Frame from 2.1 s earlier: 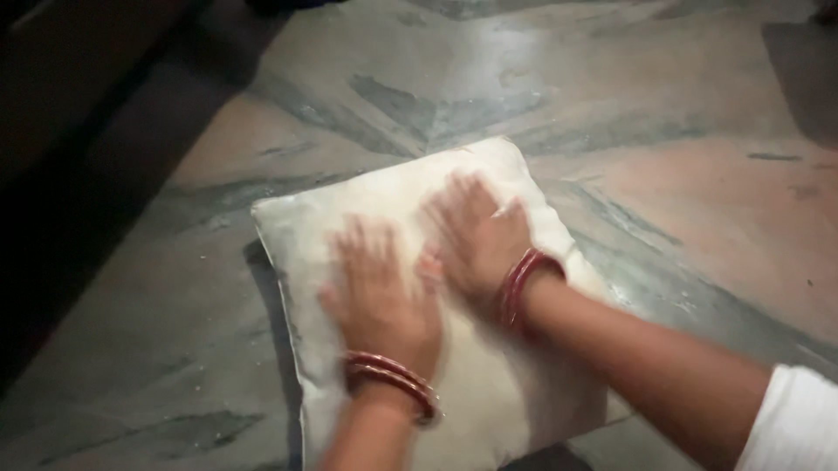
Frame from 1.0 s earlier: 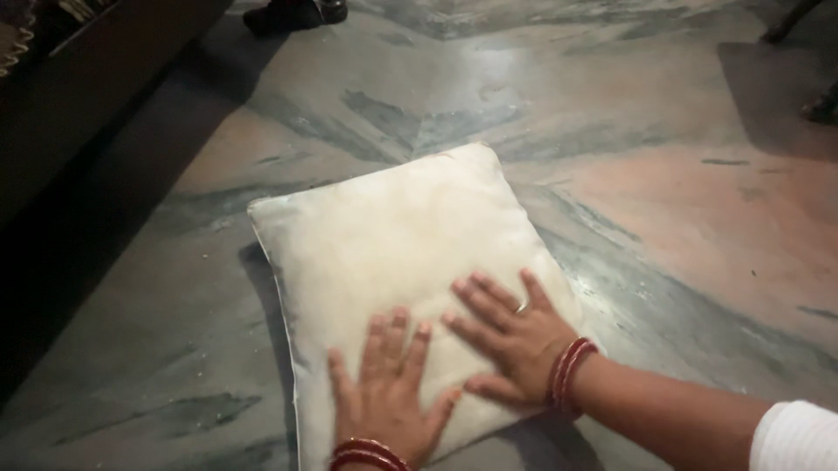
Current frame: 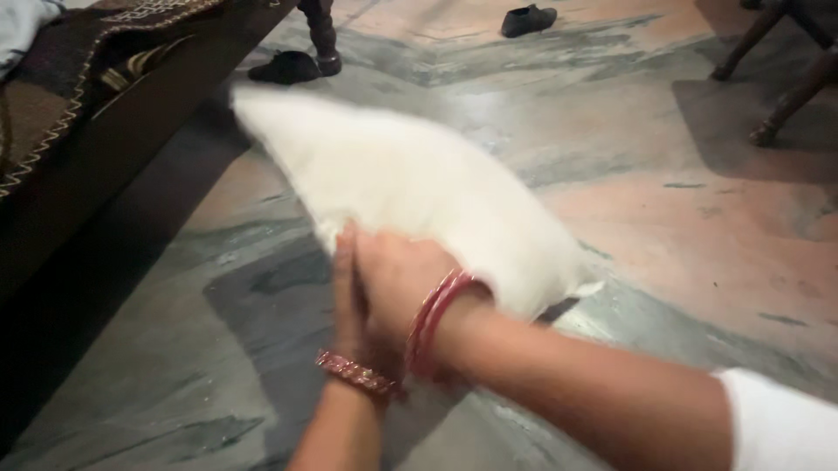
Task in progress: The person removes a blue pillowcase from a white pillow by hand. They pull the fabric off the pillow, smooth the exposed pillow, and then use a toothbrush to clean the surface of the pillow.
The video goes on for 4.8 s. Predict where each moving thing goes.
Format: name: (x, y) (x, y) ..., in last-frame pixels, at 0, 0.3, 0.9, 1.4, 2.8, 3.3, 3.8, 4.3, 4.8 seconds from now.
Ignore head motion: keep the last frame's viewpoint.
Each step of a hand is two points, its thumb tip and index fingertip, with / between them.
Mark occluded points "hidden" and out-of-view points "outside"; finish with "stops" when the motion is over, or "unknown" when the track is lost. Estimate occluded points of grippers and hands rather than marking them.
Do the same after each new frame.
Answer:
white square pillow: (412, 229) (396, 293) (395, 302) (392, 299) (403, 301) (402, 310) (400, 296) (403, 296) (404, 289)
left hand: (336, 250)/(400, 239) (322, 341)/(323, 328) (399, 341)/(364, 300) (351, 405)/(289, 373) (379, 238)/(349, 209) (279, 321)/(224, 313) (382, 239)/(353, 212) (300, 301)/(252, 298) (429, 355)/(361, 279)
right hand: (371, 295)/(372, 253) (350, 393)/(323, 358) (386, 407)/(356, 341) (507, 333)/(517, 269) (364, 257)/(348, 212) (452, 213)/(477, 234) (354, 256)/(348, 219) (474, 211)/(495, 202) (474, 241)/(493, 211)

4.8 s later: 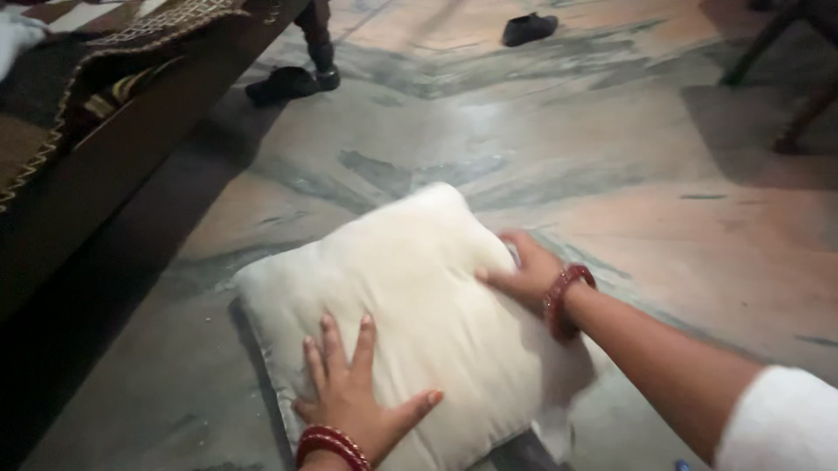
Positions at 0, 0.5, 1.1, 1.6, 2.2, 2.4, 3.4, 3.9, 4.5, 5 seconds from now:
white square pillow: (409, 327) (384, 319) (386, 327) (392, 329) (392, 326) (397, 334) (391, 323) (411, 335) (406, 332) (404, 329)
blue and white toothbrush: (682, 466) (682, 466) outside (605, 362) (572, 374) (571, 368) (519, 319) (525, 286) (513, 288) (510, 251)
left hand: (436, 401)/(363, 318) (425, 455)/(388, 344) (494, 434)/(440, 349) (486, 430)/(433, 338) (491, 409)/(424, 335) (500, 418)/(444, 328) (466, 372)/(415, 293) (496, 412)/(448, 304) stops
right hand: (480, 274)/(499, 240) (631, 418)/(631, 409) (633, 448)/(632, 445) (660, 378)/(655, 368) (603, 399)/(598, 387) (593, 390)/(597, 389) (494, 358)/(491, 356) (532, 301)/(534, 319) (522, 311)/(521, 316) (518, 280)/(523, 279)

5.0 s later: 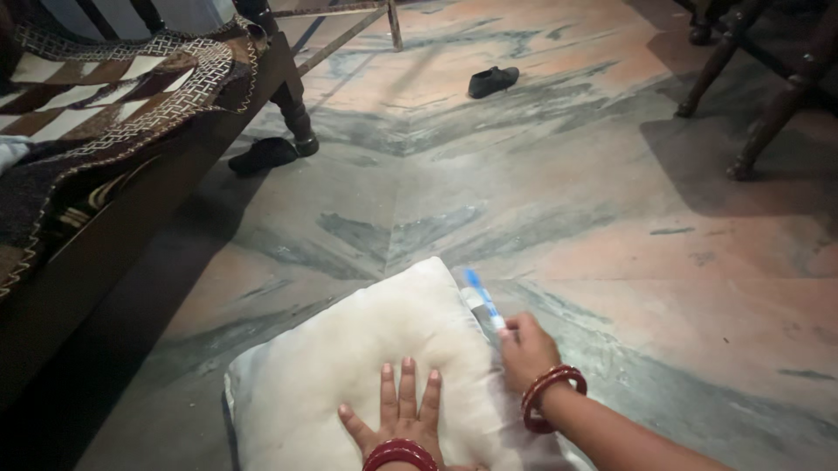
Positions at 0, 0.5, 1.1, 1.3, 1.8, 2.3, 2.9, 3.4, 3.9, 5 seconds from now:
blue and white toothbrush: (490, 306) (492, 321) (478, 305) (459, 299) (470, 273) (471, 295) (461, 296) (466, 318) (484, 327) (498, 365)
left hand: outside/(432, 371) (423, 439)/(433, 375) (421, 430)/(434, 374) (423, 431)/(435, 375) (428, 419)/(435, 379) (424, 421)/(433, 375) (428, 387)/(436, 344) (425, 400)/(436, 347) outside/(429, 373) unknown
right hand: (505, 330)/(510, 328) (505, 338)/(504, 323) (487, 325)/(473, 299) (480, 320)/(462, 295) (487, 306)/(476, 274) (487, 317)/(473, 295) (477, 319)/(465, 296) (491, 347)/(473, 318) (515, 357)/(500, 331) (529, 394)/(511, 363)

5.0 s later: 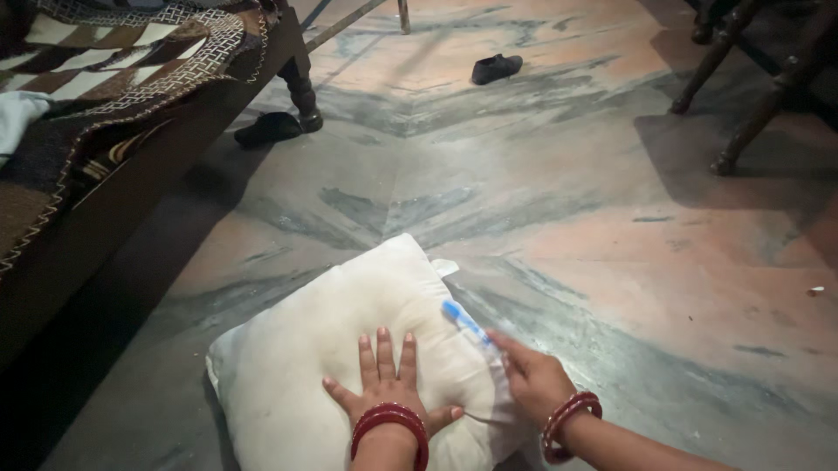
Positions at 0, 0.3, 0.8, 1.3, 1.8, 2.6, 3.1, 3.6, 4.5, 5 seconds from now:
white square pillow: (373, 367) (371, 369) (361, 369) (355, 376) (344, 386) (348, 371) (347, 389) stops
blue and white toothbrush: (479, 334) (479, 337) (501, 342) (505, 328) (524, 345) (520, 348) (498, 320) (507, 314) (490, 318) (474, 336)
right hand: (506, 360)/(491, 332) (508, 364)/(492, 333) (529, 372)/(515, 346) (533, 357)/(519, 332) (549, 363)/(534, 343) (547, 371)/(529, 348) (529, 355)/(514, 330) (520, 335)/(508, 305) (503, 345)/(496, 310) (496, 365)/(481, 334)

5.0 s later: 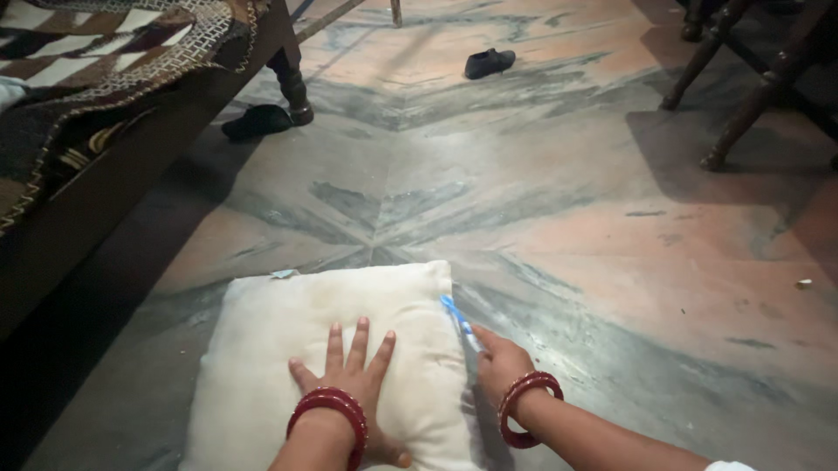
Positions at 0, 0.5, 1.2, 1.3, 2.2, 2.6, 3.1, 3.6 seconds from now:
blue and white toothbrush: (466, 328) (449, 313) (472, 313) (444, 308) (450, 304) (451, 316) (471, 337) (448, 335)
right hand: (488, 357)/(474, 326) (473, 347)/(463, 321) (487, 337)/(477, 312) (468, 338)/(456, 311) (463, 327)/(454, 315) (479, 349)/(462, 316) (491, 358)/(475, 324) (480, 368)/(458, 333)

